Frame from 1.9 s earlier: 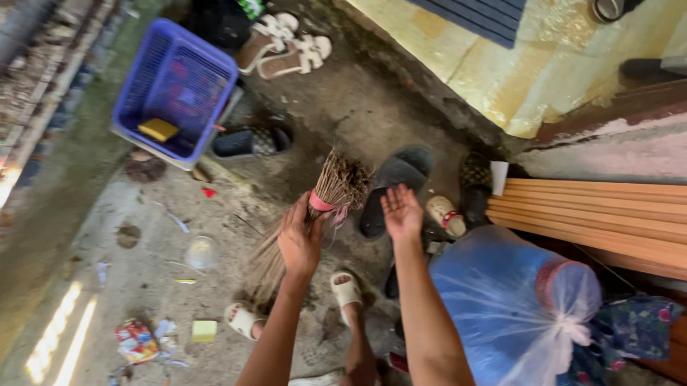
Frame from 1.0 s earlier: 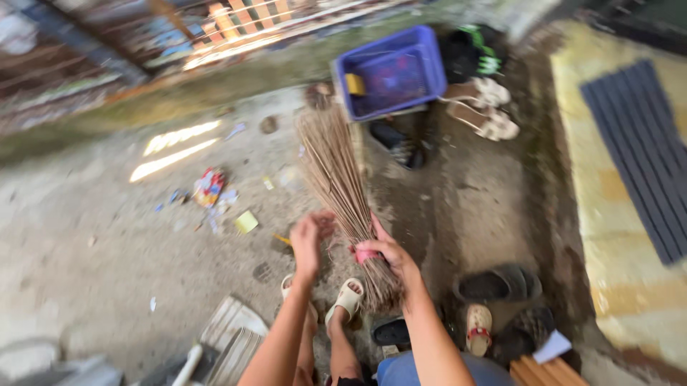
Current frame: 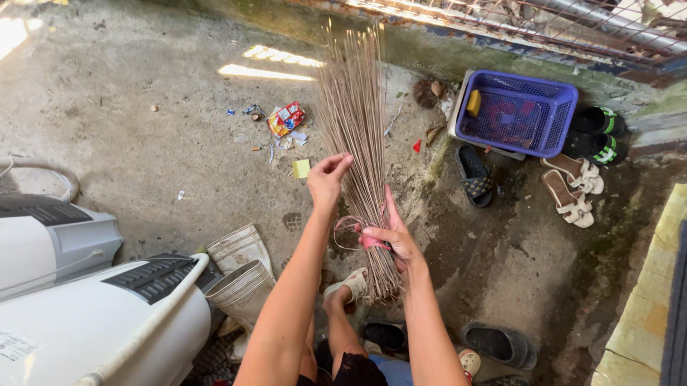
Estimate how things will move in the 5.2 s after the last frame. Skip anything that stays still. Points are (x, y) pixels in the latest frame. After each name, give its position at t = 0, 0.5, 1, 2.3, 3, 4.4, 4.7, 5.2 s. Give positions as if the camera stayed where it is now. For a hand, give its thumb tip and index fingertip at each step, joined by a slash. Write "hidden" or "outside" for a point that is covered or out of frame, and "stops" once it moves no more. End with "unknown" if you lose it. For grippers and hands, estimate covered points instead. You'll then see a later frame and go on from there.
stick broom with pink band: (365, 177) (359, 179) (343, 182) (343, 185) (427, 160) (285, 192) (309, 250) (322, 253)
red and blue snack wrapper: (286, 119) (286, 119) (286, 119) (243, 62) (241, 54) stops
left hand: (350, 160)/(347, 156) (355, 197)/(354, 197) (335, 188)/(331, 191) (344, 224)/(342, 221) (383, 202)/(370, 188) (301, 239)/(284, 230) (296, 260)/(298, 251) (306, 268)/(312, 272)
right hand: (366, 232)/(386, 185) (362, 232)/(381, 188) (348, 231)/(359, 187) (337, 236)/(352, 211) (402, 187)/(429, 170) (299, 252)/(311, 224) (284, 269)/(291, 257) (301, 277)/(327, 268)

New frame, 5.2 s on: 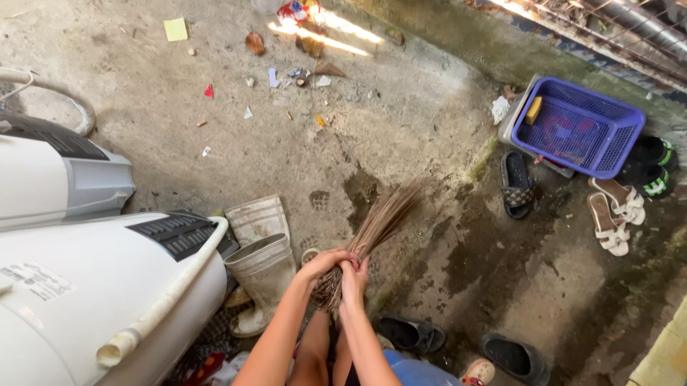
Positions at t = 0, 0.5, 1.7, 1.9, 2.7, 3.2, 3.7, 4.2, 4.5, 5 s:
stick broom with pink band: (367, 238) (383, 236) (369, 147) (279, 113) (283, 27) (313, 19) (251, 2) outside outside outside
red and blue snack wrapper: (297, 11) (297, 11) (297, 11) (297, 11) outside outside stops
large round brown leaf: hidden hidden hidden hidden outside (66, 64) stops
left hand: (348, 251)/(352, 256) (360, 247)/(362, 244) (298, 166)/(291, 159) (288, 140)/(289, 138) (309, 76)/(312, 85) (285, 50)/(288, 59) (170, 30)/(188, 39) outside outside outside
right hand: (343, 260)/(368, 254) (357, 254)/(371, 247) (348, 162)/(355, 159) (295, 139)/(301, 124) (329, 70)/(327, 54) (297, 32)/(300, 31) (237, 21)/(251, 9) outside outside outside

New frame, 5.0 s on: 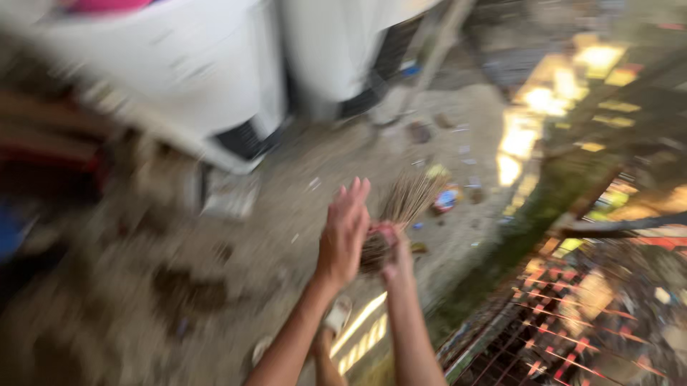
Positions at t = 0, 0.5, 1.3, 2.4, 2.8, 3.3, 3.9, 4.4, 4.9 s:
stick broom with pink band: (395, 217) (197, 320) (49, 347) (46, 333) (240, 290) (319, 268) (357, 235) (293, 207) (287, 187)
left hand: (364, 214)/(361, 182) (186, 315)/(192, 300) (22, 367)/(46, 336) (12, 332)/(37, 313) (151, 307)/(165, 295) (255, 273)/(260, 263) (295, 247)/(295, 237) (235, 213)/(240, 204) (232, 229)/(237, 220)
right hand: (393, 222)/(385, 222) (193, 345)/(191, 346) (53, 368)/(51, 372) (41, 361)/(47, 358) (235, 313)/(234, 317) (321, 291)/(318, 293) (349, 251)/(346, 253) (267, 213)/(293, 201) (242, 206)/(256, 196)

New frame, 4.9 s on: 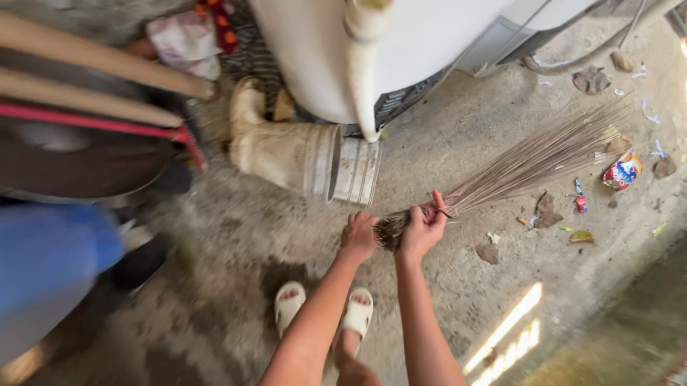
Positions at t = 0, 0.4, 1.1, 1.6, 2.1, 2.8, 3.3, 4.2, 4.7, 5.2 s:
stick broom with pink band: (494, 180) (442, 153) (384, 170) (330, 174) (325, 172) (254, 206) (366, 236) (533, 172) (598, 170) (675, 216)
dirty white rubber boot: (281, 150) (281, 150) (229, 124) (146, 128) stops
dirty white rubber boot: (356, 172) (357, 167) (280, 141) (234, 173) (231, 137) (234, 156) stops
left hand: (374, 231)/(376, 218) (376, 195)/(377, 183) (244, 160)/(246, 147) (216, 198)/(191, 175) (208, 152)/(203, 148) (227, 207)/(237, 195) (324, 249)/(327, 239) (521, 209)/(496, 196) (576, 223)/(532, 205) (634, 238)/(583, 222)
right hand: (416, 208)/(436, 193) (391, 166)/(405, 156) (345, 179)/(363, 169) (301, 180)/(319, 170) (300, 183)/(323, 172) (250, 255)/(282, 214) (386, 280)/(390, 252) (551, 203)/(536, 183) (603, 200)/(602, 178) (679, 244)/(664, 244)

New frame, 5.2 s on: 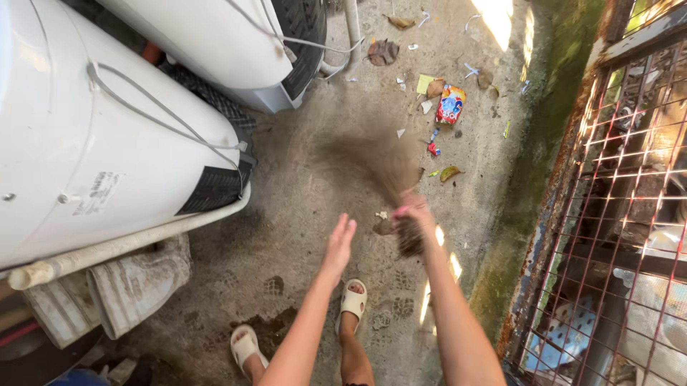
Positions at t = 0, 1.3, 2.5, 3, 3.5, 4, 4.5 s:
stick broom with pink band: (389, 184) (376, 227) (409, 241) (463, 69) (523, 8) (507, 15) (468, 27)
red and blue snack wrapper: (450, 105) (450, 105) (450, 105) (483, 2) hidden hidden hidden
yellow square of paper: (426, 84) (426, 84) (426, 84) (426, 84) (426, 84) (426, 84) (456, 30)
left hand: (353, 222)/(345, 215) (367, 201)/(367, 202) (404, 241)/(409, 244) (440, 95)/(442, 95) (508, 41)/(509, 46) (504, 32)/(502, 35) (483, 38)/(453, 60)
right hand: (395, 204)/(395, 204) (355, 217)/(350, 215) (388, 245)/(384, 238) (432, 98)/(423, 95) (501, 42)/(490, 46) (504, 35)/(490, 36) (502, 42)/(496, 51)

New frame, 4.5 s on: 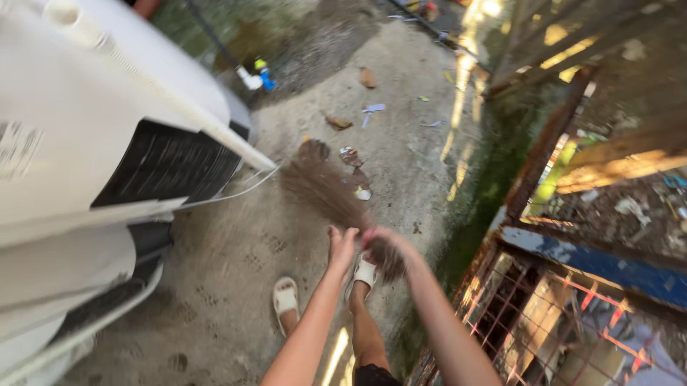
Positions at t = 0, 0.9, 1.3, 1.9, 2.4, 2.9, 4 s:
stick broom with pink band: (343, 209) (394, 174) (407, 169) (418, 146) (410, 143) (445, 89) (411, 39)
yellow square of paper: (371, 166) (437, 70) (478, 32) (478, 32) (478, 32) hidden hidden
left hand: (353, 228)/(335, 225) (380, 206)/(371, 199) (379, 198)/(368, 191) (391, 199)/(378, 188) (388, 169)/(390, 169) (391, 139)/(388, 145) (399, 55)/(393, 68)
right hand: (370, 235)/(366, 240) (406, 228)/(405, 218) (409, 215)/(407, 213) (411, 201)/(417, 188) (414, 180)/(409, 185) (433, 148)/(428, 151) (417, 68)/(413, 72)

